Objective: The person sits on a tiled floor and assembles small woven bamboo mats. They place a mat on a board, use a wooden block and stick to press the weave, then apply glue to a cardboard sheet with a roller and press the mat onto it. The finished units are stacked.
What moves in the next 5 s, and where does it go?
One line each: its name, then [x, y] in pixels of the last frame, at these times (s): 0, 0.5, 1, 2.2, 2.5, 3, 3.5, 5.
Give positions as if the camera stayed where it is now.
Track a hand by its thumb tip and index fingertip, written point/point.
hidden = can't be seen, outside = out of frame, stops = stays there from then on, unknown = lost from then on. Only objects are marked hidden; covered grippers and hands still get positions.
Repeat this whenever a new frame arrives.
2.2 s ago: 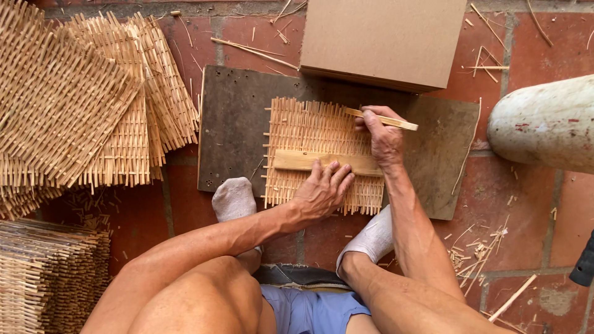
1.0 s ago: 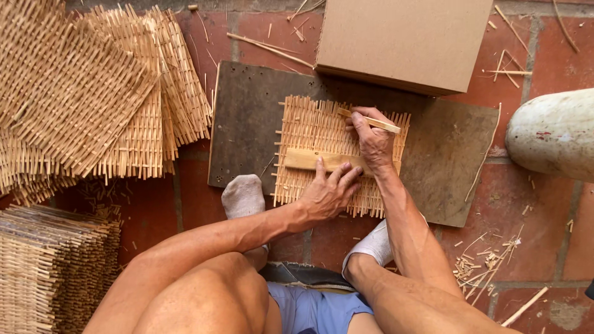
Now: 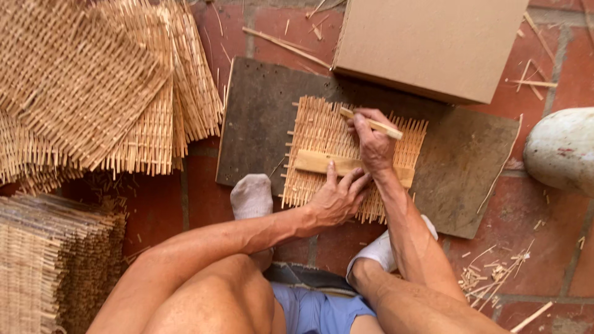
thin bamboo stick tool: [371, 123] [376, 120] [352, 118] [350, 113] [339, 112] [331, 110] [395, 115] [417, 225]
right hand: [358, 115]/[354, 111] [360, 112]/[354, 111] [339, 113]/[335, 109] [334, 106]/[329, 104] [325, 109]/[322, 105] [319, 106]/[315, 103] [384, 103]/[375, 107] [399, 221]/[396, 224]

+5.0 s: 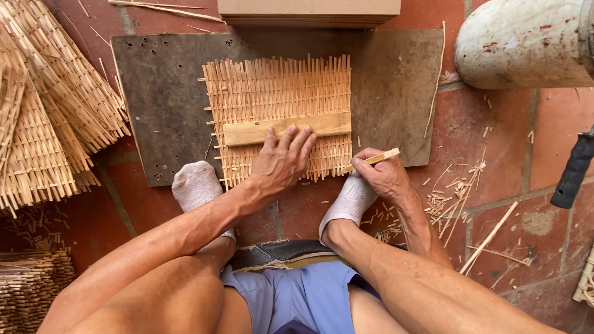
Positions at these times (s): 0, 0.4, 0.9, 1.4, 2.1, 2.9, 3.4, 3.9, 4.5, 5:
thin bamboo stick tool: [373, 160] [371, 160] [364, 158] [354, 162] [348, 153] [335, 149] [313, 154] [294, 152] [295, 150] [280, 154]
flat wooden block: [287, 128] [286, 129] [289, 126] [289, 127] [291, 123] [293, 122] [294, 122] [296, 119] stops
left hand: [303, 155]/[313, 131] [301, 155]/[311, 133] [296, 148]/[312, 128] [298, 150]/[312, 130] [297, 136]/[314, 127] [298, 132]/[314, 130] [301, 132]/[314, 129] [303, 120]/[315, 121] [306, 123]/[318, 123] [292, 124]/[315, 123]
right hand: [355, 161]/[354, 165] [355, 160]/[353, 162] [347, 160]/[346, 158] [337, 164]/[334, 165] [328, 158]/[326, 163] [309, 158]/[309, 161] [298, 152]/[297, 155] [275, 160]/[278, 161] [277, 150]/[278, 153] [259, 161]/[261, 163]

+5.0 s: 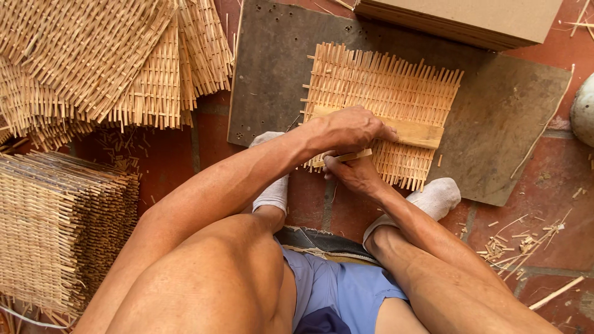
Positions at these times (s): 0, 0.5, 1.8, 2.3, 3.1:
thin bamboo stick tool: [349, 157] [350, 152] [411, 175] [411, 174] [441, 188]
left hand: [370, 131]/[394, 137] [372, 140]/[393, 140] [369, 130]/[386, 142] [364, 131]/[388, 142] [368, 138]/[382, 147]
right hand: [327, 157]/[327, 160] [334, 153]/[331, 155] [382, 174]/[381, 175] [383, 169]/[380, 173] [405, 180]/[401, 180]

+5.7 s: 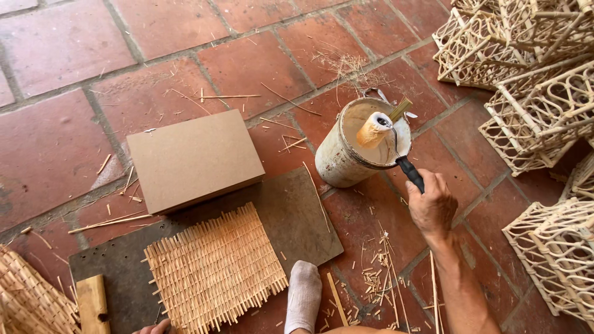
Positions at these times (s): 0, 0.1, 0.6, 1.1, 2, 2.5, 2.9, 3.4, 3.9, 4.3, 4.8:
glue roller with black handle: [396, 153] [394, 152] [399, 155] [401, 150] [224, 141] [216, 120] [203, 160] [211, 170] [256, 133] [215, 141] [204, 154]
left hand: [175, 318]/[164, 313] [178, 314]/[167, 308] [179, 313]/[168, 306] [182, 321]/[175, 309] stops
right hand: [409, 183]/[419, 173] [406, 184]/[417, 171] [411, 186]/[417, 179] [420, 184]/[413, 183] [261, 145]/[258, 138] [249, 121]/[249, 117] [228, 184]/[228, 174] [238, 187]/[239, 175] [284, 139]/[285, 131] [243, 139]/[247, 131] [230, 151]/[238, 142]

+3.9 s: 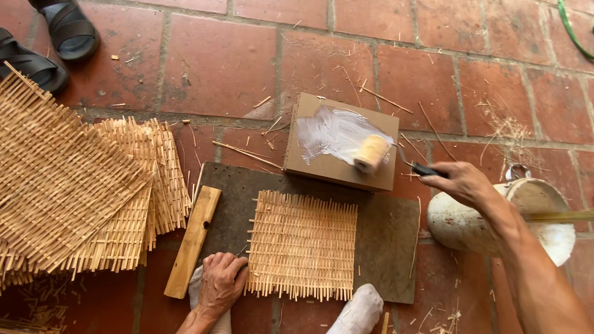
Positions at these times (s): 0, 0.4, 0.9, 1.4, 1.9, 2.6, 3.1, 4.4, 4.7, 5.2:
glue roller with black handle: [399, 160] [357, 145] [342, 151] [443, 167] [338, 135] [338, 103] [426, 121] [402, 205] [400, 148] [373, 224]
right hand: [423, 180]/[423, 171] [384, 158]/[388, 151] [367, 162]/[375, 157] [472, 183]/[480, 172] [368, 145]/[368, 136] [364, 115]/[373, 107] [448, 130]/[459, 125] [394, 238]/[392, 240] [396, 176]/[395, 184] [366, 259]/[365, 250]

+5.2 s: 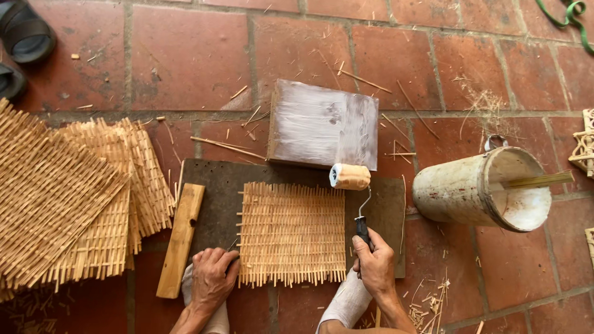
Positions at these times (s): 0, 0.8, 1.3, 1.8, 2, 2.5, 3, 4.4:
glue roller with black handle: [360, 204] [314, 188] [298, 148] [323, 208] [348, 197] [370, 149] [350, 86] [532, 267]
brown cardboard sheet: [325, 124] [318, 140] [318, 136] [320, 130] [320, 130] [318, 137] [319, 135] [319, 142]
left hand: [238, 262]/[236, 254] [243, 257]/[238, 253] [284, 198]/[278, 183] [266, 214]/[268, 188] [248, 228]/[250, 201] [231, 255]/[239, 239] [241, 207]/[254, 200] [228, 183]/[252, 184]
right hand: [356, 239]/[355, 230] [313, 228]/[314, 217] [304, 181]/[305, 177] [331, 248]/[332, 234] [365, 237]/[364, 218] [400, 150]/[402, 150] [378, 83]/[386, 83] [520, 308]/[513, 298]

